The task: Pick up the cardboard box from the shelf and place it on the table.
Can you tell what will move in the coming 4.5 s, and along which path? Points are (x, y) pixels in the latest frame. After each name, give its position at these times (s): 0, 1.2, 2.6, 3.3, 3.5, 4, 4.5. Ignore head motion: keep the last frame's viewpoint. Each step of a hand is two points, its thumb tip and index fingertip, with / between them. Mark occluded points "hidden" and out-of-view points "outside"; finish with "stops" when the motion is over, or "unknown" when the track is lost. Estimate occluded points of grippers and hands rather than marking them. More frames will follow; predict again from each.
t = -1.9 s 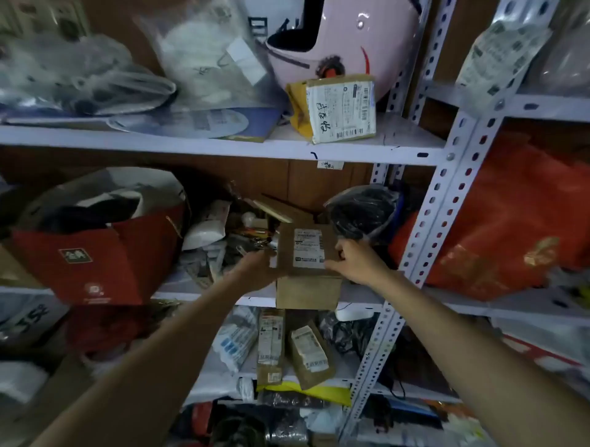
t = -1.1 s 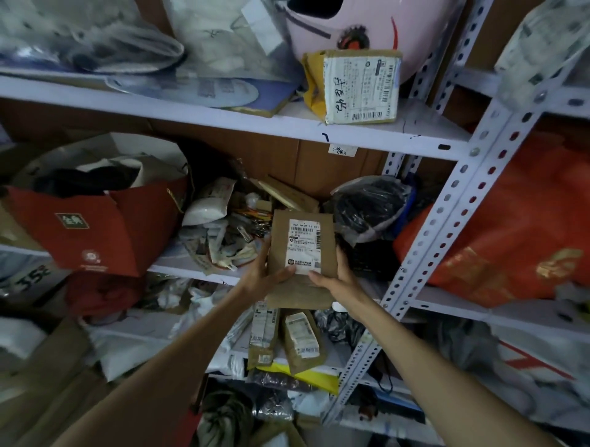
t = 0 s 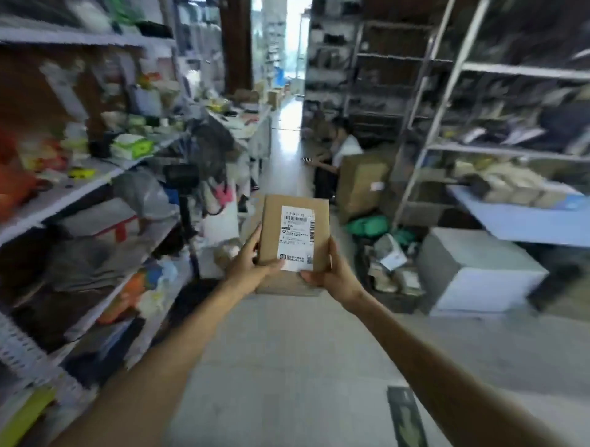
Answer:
brown cardboard box with shipping label: (294, 241) outside outside outside outside outside outside
left hand: (285, 266)/(264, 225) outside outside outside outside outside outside/(576, 202)
right hand: (300, 279)/(319, 241) outside outside outside outside outside outside

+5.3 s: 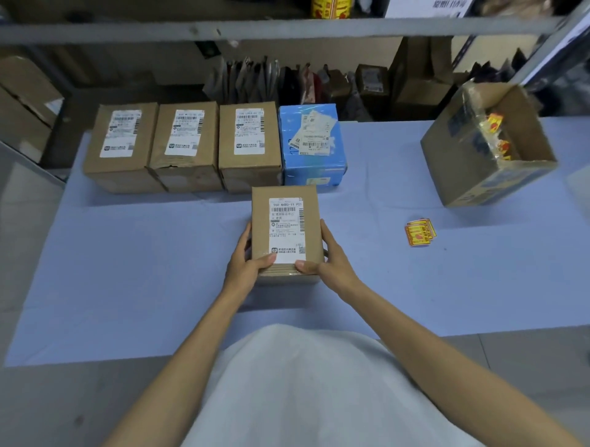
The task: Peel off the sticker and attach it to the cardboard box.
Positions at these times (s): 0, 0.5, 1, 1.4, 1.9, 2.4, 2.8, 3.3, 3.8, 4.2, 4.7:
yellow and red fragile sticker: (419, 232) (417, 228) (369, 237) (293, 201) (292, 211) (296, 216) (301, 217) (299, 217) (296, 214) (289, 214) (291, 222)
left hand: (276, 256)/(253, 222) (280, 253)/(256, 230) (276, 253)/(249, 228) (287, 192)/(298, 198) (276, 202)/(276, 200) (275, 207)/(280, 208) (278, 213)/(283, 212) (276, 213)/(282, 214) (279, 215)/(284, 215) stops
right hand: (292, 265)/(310, 223) (416, 254)/(417, 239) (372, 241)/(370, 234) (301, 208)/(291, 199) (296, 207)/(296, 205) (299, 209)/(297, 205) (304, 210)/(301, 205) (303, 211)/(301, 205) (292, 212)/(294, 211) (289, 215)/(288, 216) (294, 215)/(288, 216)

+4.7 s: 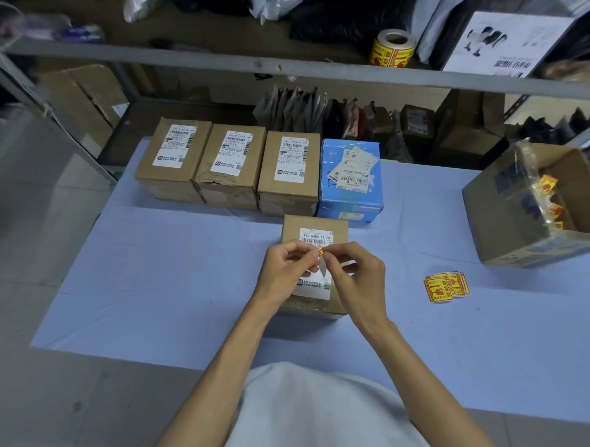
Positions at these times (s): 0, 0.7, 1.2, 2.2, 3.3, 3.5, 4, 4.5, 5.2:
yellow and red fragile sticker: (322, 258) (322, 264) (323, 265) (322, 245) (324, 252) (324, 252) (323, 248) (326, 238) (324, 243)
white sticker backing paper: hidden hidden hidden hidden hidden hidden hidden (318, 237) (280, 237)
left hand: (315, 251)/(319, 253) (318, 253)/(323, 255) (320, 255)/(325, 257) (319, 231)/(324, 237) (323, 234)/(324, 243) (321, 236)/(323, 243) (330, 235)/(323, 246) (323, 234)/(327, 233) (267, 228)/(260, 227)
right hand: (327, 253)/(321, 253) (325, 252)/(323, 255) (329, 252)/(324, 256) (326, 238)/(321, 229) (329, 234)/(326, 240) (333, 236)/(328, 242) (327, 238)/(323, 243) (331, 236)/(322, 240) (342, 236)/(336, 241)

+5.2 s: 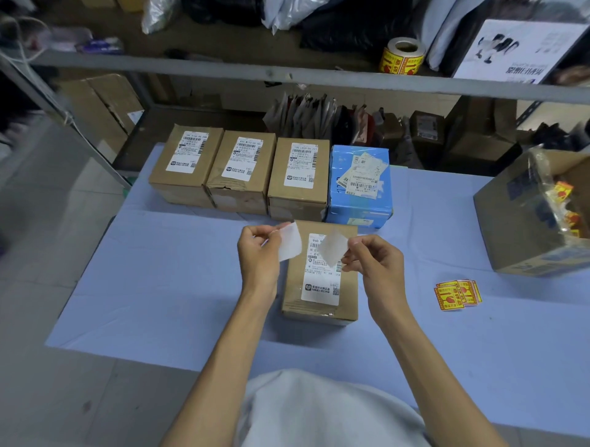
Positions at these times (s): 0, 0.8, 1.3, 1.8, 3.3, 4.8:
yellow and red fragile sticker: (334, 249) (338, 254) (328, 244) (335, 251) (338, 261) (340, 280)
white sticker backing paper: (289, 241) (313, 262) (296, 251) hidden (304, 260) (308, 270)
left hand: (277, 233)/(270, 232) (344, 263)/(334, 252) (318, 243)/(316, 246) (293, 235)/(319, 247) (327, 256)/(324, 258) (328, 274)/(311, 266)
right hand: (352, 242)/(346, 247) (350, 244)/(343, 251) (346, 244)/(344, 247) (348, 248)/(346, 254) (347, 257)/(348, 260) (353, 278)/(371, 266)

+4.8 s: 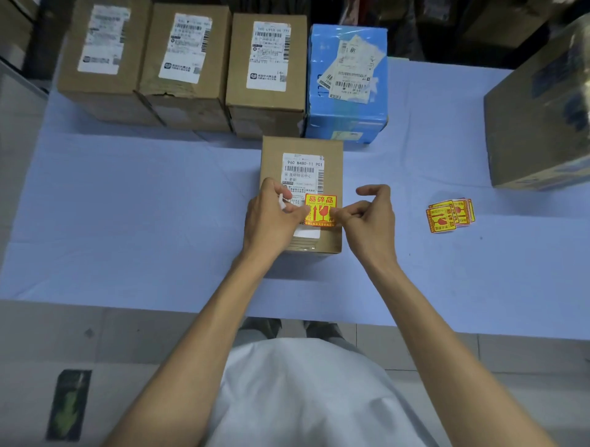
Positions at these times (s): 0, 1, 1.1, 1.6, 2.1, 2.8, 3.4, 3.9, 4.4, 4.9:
white sticker backing paper: (282, 200) hidden hidden hidden hidden hidden (291, 156) (322, 146) (323, 145) (317, 141)
left hand: (306, 203)/(285, 195) (312, 205)/(273, 189) (315, 194)/(270, 182) (311, 192)/(272, 180) (314, 209)/(282, 193) (315, 220)/(291, 196) (305, 159)/(308, 148) (315, 136)/(316, 133) (324, 131)/(324, 129) (313, 138)/(315, 135)
right hand: (336, 206)/(358, 191) (325, 205)/(346, 195) (320, 192)/(341, 196) (328, 192)/(339, 206) (325, 204)/(338, 205) (320, 214)/(329, 206) (309, 169)/(292, 149) (319, 139)/(333, 144) (331, 131)/(319, 140) (326, 145)/(318, 133)

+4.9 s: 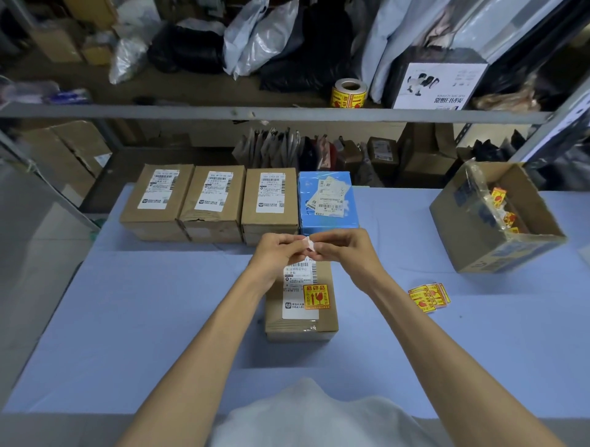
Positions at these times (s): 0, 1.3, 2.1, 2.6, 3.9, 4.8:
brown cardboard box with shipping label: (301, 295) (301, 295) (301, 295) (301, 295) (301, 288) (319, 255)
yellow and red fragile sticker: (316, 296) (316, 296) (316, 296) (316, 296) (317, 295) (334, 269)
white sticker backing paper: (309, 244) (418, 226) hidden hidden hidden hidden
left hand: (306, 243)/(307, 241) (416, 219)/(415, 221) (532, 185)/(515, 170) (540, 185)/(510, 174) (276, 263)/(268, 250) (301, 273)/(279, 235)
right hand: (315, 247)/(309, 239) (422, 223)/(419, 230) (560, 189)/(550, 181) (538, 185)/(539, 176) (314, 270)/(324, 249) (321, 266)/(349, 240)

